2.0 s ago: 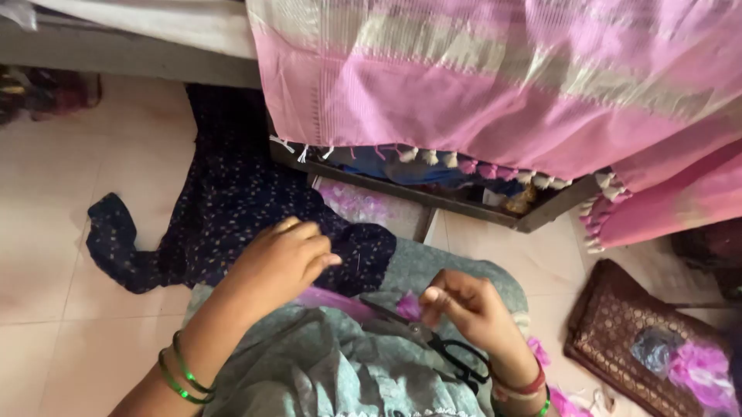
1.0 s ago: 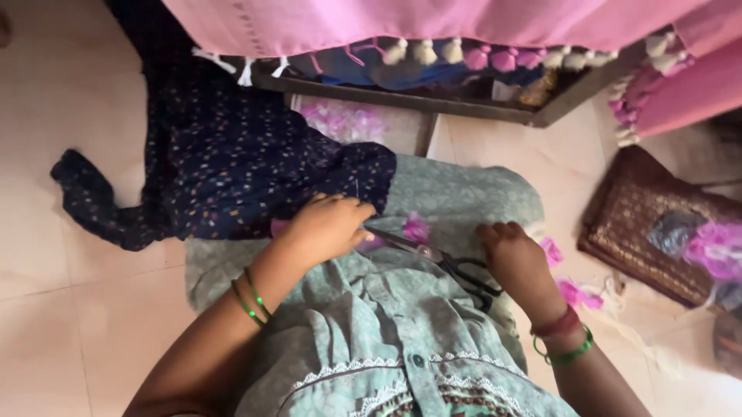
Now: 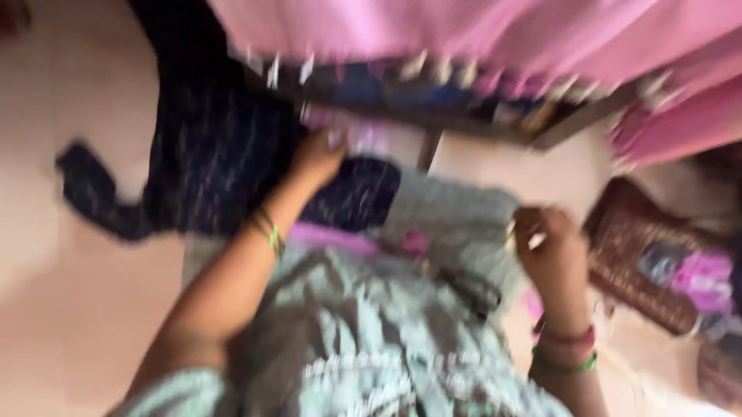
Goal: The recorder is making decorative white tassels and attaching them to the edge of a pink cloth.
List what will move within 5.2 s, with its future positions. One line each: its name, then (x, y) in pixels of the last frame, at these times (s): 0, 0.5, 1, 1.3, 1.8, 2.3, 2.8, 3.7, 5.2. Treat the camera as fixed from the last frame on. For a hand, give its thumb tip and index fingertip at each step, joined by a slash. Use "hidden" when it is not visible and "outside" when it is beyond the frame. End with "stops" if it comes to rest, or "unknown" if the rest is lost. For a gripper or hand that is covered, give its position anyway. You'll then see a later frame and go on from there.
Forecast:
white thread bundle: (524, 239) (450, 209) (633, 186) (530, 212) (479, 195) (564, 206) (453, 200) (368, 201) (373, 162)
pink cloth with tassels: (452, 32) (452, 32) (452, 32) (452, 32) (452, 32) (452, 32) outside outside outside
left hand: (348, 138)/(344, 130) (452, 222)/(461, 199) (373, 193)/(363, 202) (404, 180)/(401, 169) (441, 230)/(432, 227) (402, 146)/(370, 76) (374, 73)/(389, 89) (352, 103)/(362, 102) (366, 141)/(372, 136)
right hand: (523, 224)/(520, 213) (459, 203)/(462, 193) outside (559, 183)/(556, 172) (586, 143)/(578, 143) (622, 152)/(621, 150) (524, 144)/(523, 142) (387, 169)/(380, 152) (395, 139)/(386, 121)

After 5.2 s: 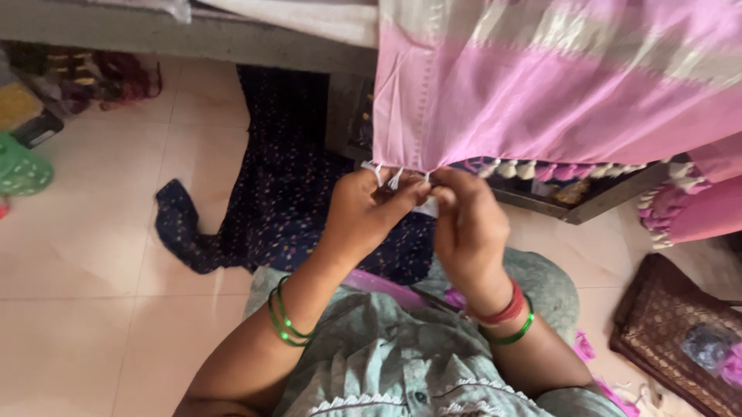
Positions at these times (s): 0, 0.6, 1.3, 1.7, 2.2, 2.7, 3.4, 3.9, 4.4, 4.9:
white thread bundle: (427, 206) (405, 216) (412, 210) (420, 221) (417, 213) (428, 220) (436, 209) (541, 130) (572, 219) (403, 199)
pink cloth with tassels: (551, 81) (565, 86) (556, 86) (552, 93) (551, 89) (554, 96) (557, 84) (560, 94) (556, 91) (538, 86)
left hand: (419, 188)/(424, 183) (428, 175)/(432, 139) (442, 179)/(452, 164) (451, 175)/(455, 176) (440, 168)/(449, 168) (453, 165)/(464, 169) (469, 160)/(476, 171) (450, 173)/(456, 178) (435, 189)/(443, 179) (410, 168)/(426, 174)
right hand: (447, 188)/(443, 172) (470, 181)/(490, 160) (471, 170)/(484, 153) (484, 158)/(502, 159) (476, 154)/(495, 141) (501, 150)/(512, 156) (550, 118)/(563, 123) unknown

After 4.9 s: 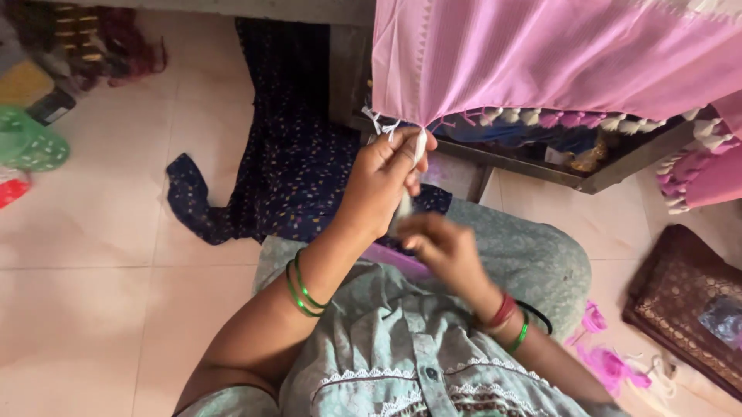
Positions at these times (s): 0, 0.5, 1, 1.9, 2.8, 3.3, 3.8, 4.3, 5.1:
white thread bundle: (410, 176) (419, 159) (431, 176) (389, 169) (398, 186) (382, 180) (402, 196) (396, 172) (409, 170)
pink comb: (394, 259) (394, 259) (394, 259) (414, 218) (493, 177) (488, 152) (482, 154) (482, 168) (403, 254)
pink cloth with tassels: (551, 52) (546, 64) (525, 89) (573, 38) (556, 54) (548, 56) (543, 57) (551, 59) (560, 58)
left hand: (418, 144)/(433, 150) (409, 150)/(409, 146) (425, 132)/(439, 132) (414, 126)/(426, 138) (410, 133)/(417, 145) (408, 134)/(412, 144) (411, 133)/(414, 143) (411, 134)/(415, 144) (413, 163)/(422, 169)
right hand: (413, 237)/(408, 231) (442, 126)/(426, 134) (439, 176)/(432, 180) (433, 220)/(417, 184) (458, 175)/(447, 164) (453, 180)/(439, 163) (454, 174)/(444, 149) (461, 180)/(442, 167) (439, 143)/(398, 141)

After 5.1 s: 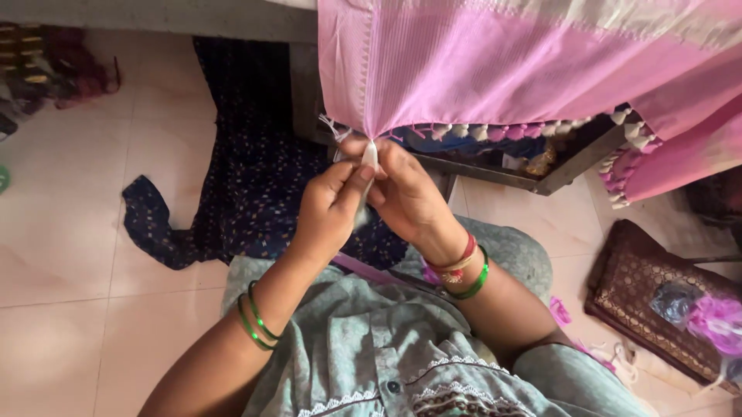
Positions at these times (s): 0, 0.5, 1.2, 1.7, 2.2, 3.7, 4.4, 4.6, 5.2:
white thread bundle: (368, 176) (368, 179) (363, 183) (376, 174) (372, 178) (384, 188) (371, 188) stops
pink cloth with tassels: (504, 60) (500, 54) (497, 46) (511, 58) (502, 46) (500, 49) (502, 50) (501, 54) (516, 46)
left hand: (371, 169)/(382, 175) (375, 142)/(380, 145) (370, 134)/(375, 139) (378, 166)/(365, 157) (379, 146)/(382, 145) (367, 142)/(377, 141) (370, 145)/(377, 145) (369, 147)/(382, 153) (364, 148)/(362, 136)
right hand: (395, 148)/(355, 147) (378, 166)/(365, 163) (379, 151)/(371, 156) (389, 138)/(380, 148) (388, 155)/(373, 147) (390, 186)/(374, 198) (371, 196)/(359, 210) (376, 196)/(377, 193) (393, 138)/(380, 142)

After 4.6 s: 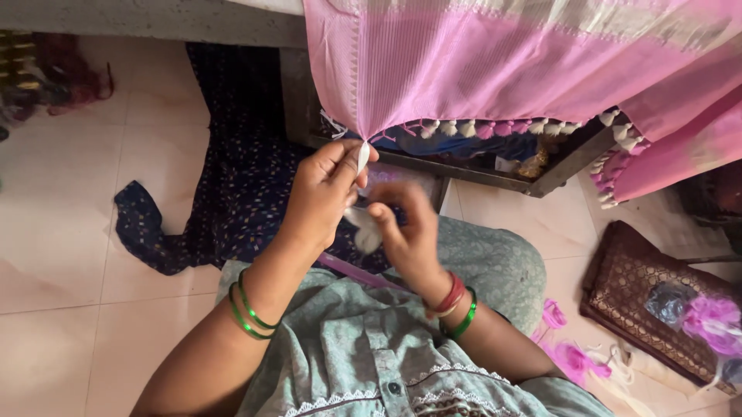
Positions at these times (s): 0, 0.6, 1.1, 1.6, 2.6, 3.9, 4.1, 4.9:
white thread bundle: (362, 197) (363, 198) (363, 196) (361, 171) (348, 196) (365, 168) (359, 177) (369, 207)
pink comb: (357, 273) (357, 273) (357, 273) (354, 272) (432, 156) (438, 175) (408, 243) (325, 266)
pink cloth with tassels: (493, 60) (507, 52) (495, 58) (458, 103) (490, 73) (481, 69) (481, 65) (500, 70)
left hand: (361, 152)/(374, 158) (355, 154)/(353, 142) (374, 142)/(386, 144) (373, 136)/(376, 141) (368, 135)/(379, 146) (364, 139)/(376, 153) (365, 140)/(378, 152) (371, 172)/(370, 168)
right hand: (368, 202)/(369, 198) (385, 144)/(373, 147) (382, 158)/(366, 172) (366, 251)/(359, 246) (409, 181)/(396, 151) (406, 186)/(377, 186) (382, 262)/(372, 269) (390, 151)/(376, 156)

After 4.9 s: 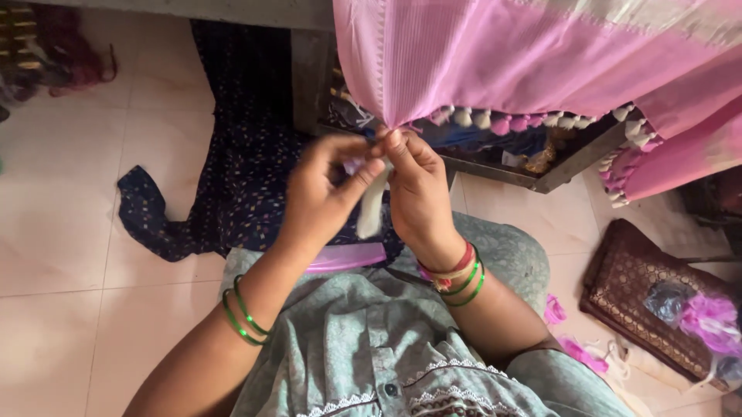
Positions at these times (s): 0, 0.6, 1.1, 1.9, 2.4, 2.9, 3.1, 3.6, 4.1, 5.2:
white thread bundle: (373, 197) (373, 172) (367, 177) (368, 157) (368, 169) (360, 187) (371, 177) (368, 175) (359, 161) (372, 175)
pink cloth with tassels: (516, 53) (507, 53) (509, 47) (517, 37) (511, 37) (507, 36) (506, 37) (502, 42) (500, 50) (501, 44)
thin binding thread: hidden hidden hidden hidden hidden (401, 139) (399, 151) (455, 153) (498, 155) (389, 191)
left hand: (377, 160)/(375, 156) (378, 144)/(377, 141) (381, 128)/(383, 123) (378, 138)/(376, 137) (376, 136)/(381, 137) (381, 138)/(391, 145) (375, 134)/(389, 140) (372, 129)/(387, 134) (355, 119)/(372, 125) (377, 137)/(388, 141)
right hand: (396, 138)/(382, 143) (389, 137)/(393, 127) (389, 139)/(369, 149) outside outside (426, 167)/(411, 171) (405, 194)/(395, 194) (409, 184)/(403, 182) (702, 140)/(685, 157) (380, 199)/(397, 176)

